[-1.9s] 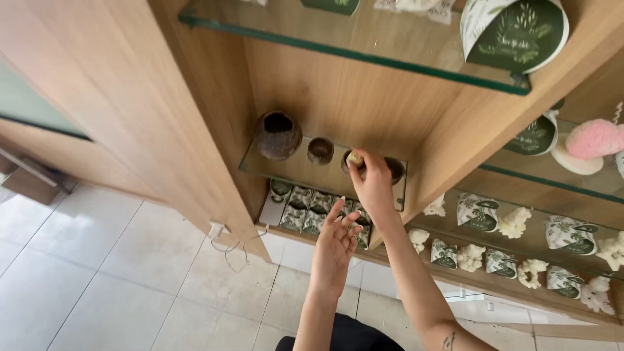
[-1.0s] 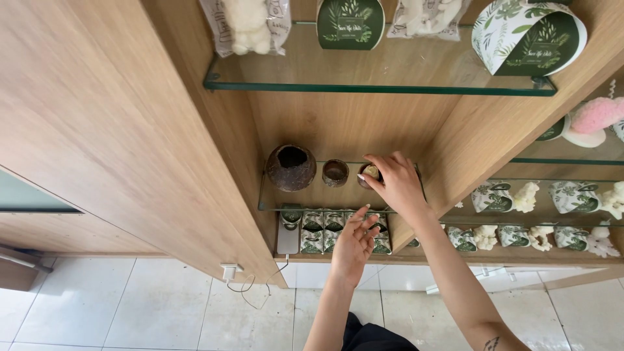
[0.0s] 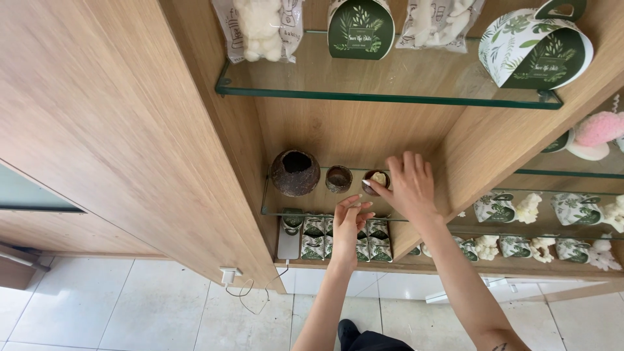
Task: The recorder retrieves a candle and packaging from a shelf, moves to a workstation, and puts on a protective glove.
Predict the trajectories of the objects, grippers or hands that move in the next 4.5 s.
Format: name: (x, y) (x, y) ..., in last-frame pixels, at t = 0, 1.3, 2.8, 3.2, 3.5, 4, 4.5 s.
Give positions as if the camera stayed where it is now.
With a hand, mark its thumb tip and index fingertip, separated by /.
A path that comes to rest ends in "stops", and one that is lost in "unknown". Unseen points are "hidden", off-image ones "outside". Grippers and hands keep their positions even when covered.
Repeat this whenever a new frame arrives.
small pale yellow candle: (378, 178) (378, 174) (336, 234) (343, 257) (351, 278) (330, 270) (363, 276)
smaller green leaf-print gift box: (361, 29) (361, 29) hidden hidden (493, 11) outside (508, 225)
larger green leaf-print gift box: (535, 49) (535, 49) (535, 49) (535, 49) (535, 49) (548, 74) hidden
left hand: (356, 207)/(358, 197) (365, 199)/(362, 192) (330, 215)/(344, 202) (338, 239)/(353, 227) (348, 259)/(363, 248) (329, 250)/(339, 240) (361, 257)/(375, 248)

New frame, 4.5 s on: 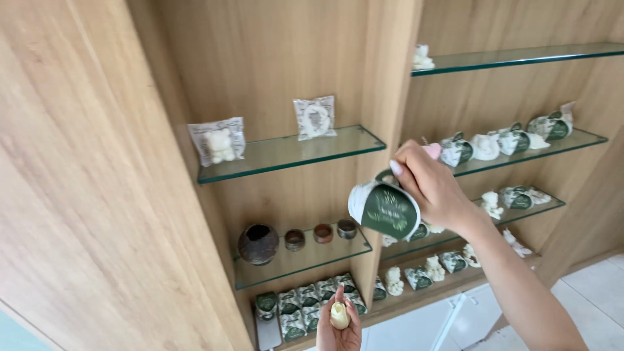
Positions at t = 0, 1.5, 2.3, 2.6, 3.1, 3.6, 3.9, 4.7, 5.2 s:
small pale yellow candle: (338, 315) outside outside outside outside outside outside outside outside
smaller green leaf-print gift box: (386, 209) outside outside outside outside outside outside outside outside
left hand: (331, 299)/(340, 287) outside outside outside outside outside outside outside outside
right hand: (399, 166)/(404, 166) outside outside outside outside outside outside outside outside

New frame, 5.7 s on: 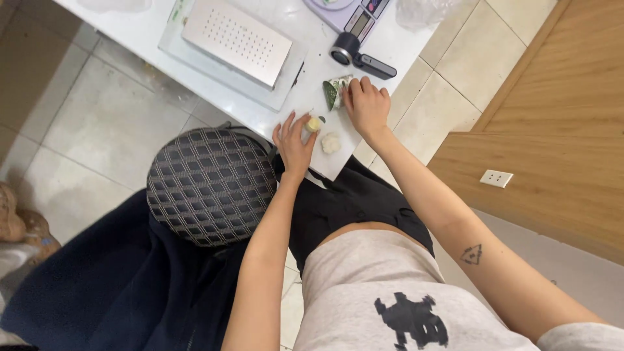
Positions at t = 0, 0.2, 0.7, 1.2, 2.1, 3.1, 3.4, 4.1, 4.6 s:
larger green leaf-print gift box: hidden hidden (398, 124) (388, 84) (369, 83) (267, 57) (262, 58) (272, 57) (278, 66)
left hand: (316, 132)/(308, 117) (315, 131)/(307, 114) (359, 131)/(340, 97) (382, 68)/(390, 43) (354, 78)/(347, 84) (244, 39)/(239, 50) (242, 40)/(237, 53) (253, 33)/(246, 46) (271, 45)/(265, 53)
right hand: (344, 86)/(354, 90) (364, 78)/(372, 85) (464, 77)/(432, 79) (431, 81)/(456, 59) (382, 81)/(384, 82) (268, 47)/(261, 41) (264, 45)/(261, 37) (274, 46)/(277, 37) (286, 73)/(279, 43)

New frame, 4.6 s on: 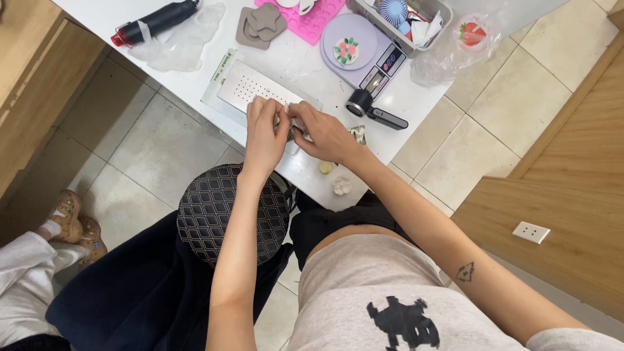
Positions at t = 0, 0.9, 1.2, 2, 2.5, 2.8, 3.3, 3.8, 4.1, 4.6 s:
larger green leaf-print gift box: (290, 128) (316, 108) (367, 124) (365, 127) (373, 107) (374, 118) (373, 137) (361, 125) (361, 103) (382, 97)
left hand: (285, 112)/(281, 117) (310, 107)/(290, 78) (372, 124)/(364, 82) (330, 117)/(351, 113) (363, 105)/(358, 103) (370, 107)/(365, 106) (365, 120)/(357, 119) (366, 123)/(350, 115) (362, 123)/(361, 115) (379, 108)/(377, 98)
right hand: (297, 133)/(291, 111) (355, 134)/(352, 115) (414, 108)/(418, 87) (411, 118)/(411, 115) (390, 109)/(402, 105) (385, 120)/(398, 122) (386, 136)/(387, 135) (378, 109)/(384, 107) (371, 118)/(386, 92) (409, 102)/(413, 88)

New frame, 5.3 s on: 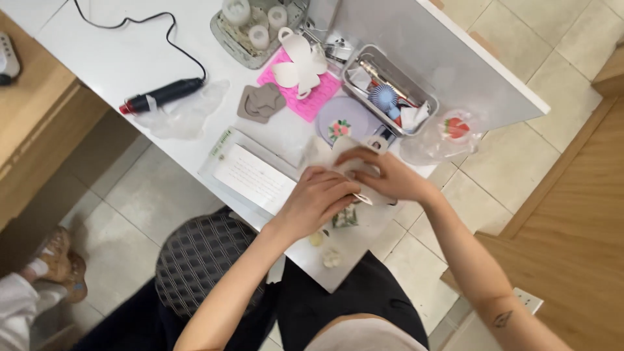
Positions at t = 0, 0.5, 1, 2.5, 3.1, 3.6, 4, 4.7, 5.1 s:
larger green leaf-print gift box: (343, 168) (296, 50) (297, 61) (315, 72) (332, 123) (307, 71) (299, 83) stops
white unfolded petal-shaped boxes: (299, 66) (299, 66) (299, 66) (318, 85) (330, 132) (304, 75) (295, 87) stops
stack of flat grey shapes: (260, 102) (260, 102) (260, 102) (260, 102) (260, 102) (260, 102) (266, 96) (242, 94) (234, 100)
left hand: (350, 203)/(354, 189) (272, 71)/(281, 62) (270, 84)/(281, 78) (290, 109)/(267, 61) (293, 107)/(283, 67) (279, 121)/(261, 74) (266, 117)/(260, 81) (252, 114)/(226, 76) (316, 211)/(312, 206)
right hand: (355, 178)/(339, 162) (304, 62)/(302, 39) (308, 71)/(306, 49) (349, 85)/(357, 71) (359, 137)/(371, 129) (327, 94)/(340, 87) (372, 147)/(386, 133) (363, 247)/(374, 236) (343, 220)/(350, 217)

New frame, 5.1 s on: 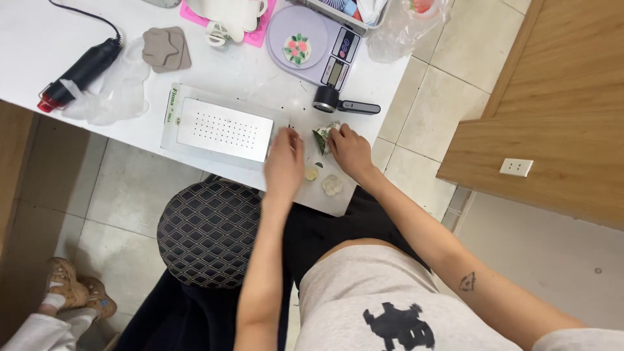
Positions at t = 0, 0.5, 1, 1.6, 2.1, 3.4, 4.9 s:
smaller green leaf-print gift box: (327, 137) (295, 123) (231, 137) (228, 135) (229, 130) (288, 109) (245, 150)
left hand: (299, 139)/(293, 135) (297, 150)/(286, 147) (202, 134)/(206, 143) (198, 133)/(201, 144) (205, 131)/(204, 139) (314, 126)/(289, 120) (217, 148)/(213, 155)
right hand: (329, 142)/(335, 136) (314, 149)/(312, 139) (233, 143)/(226, 139) (230, 134)/(216, 133) (212, 151)/(187, 119) (320, 126)/(323, 129) (249, 150)/(236, 150)

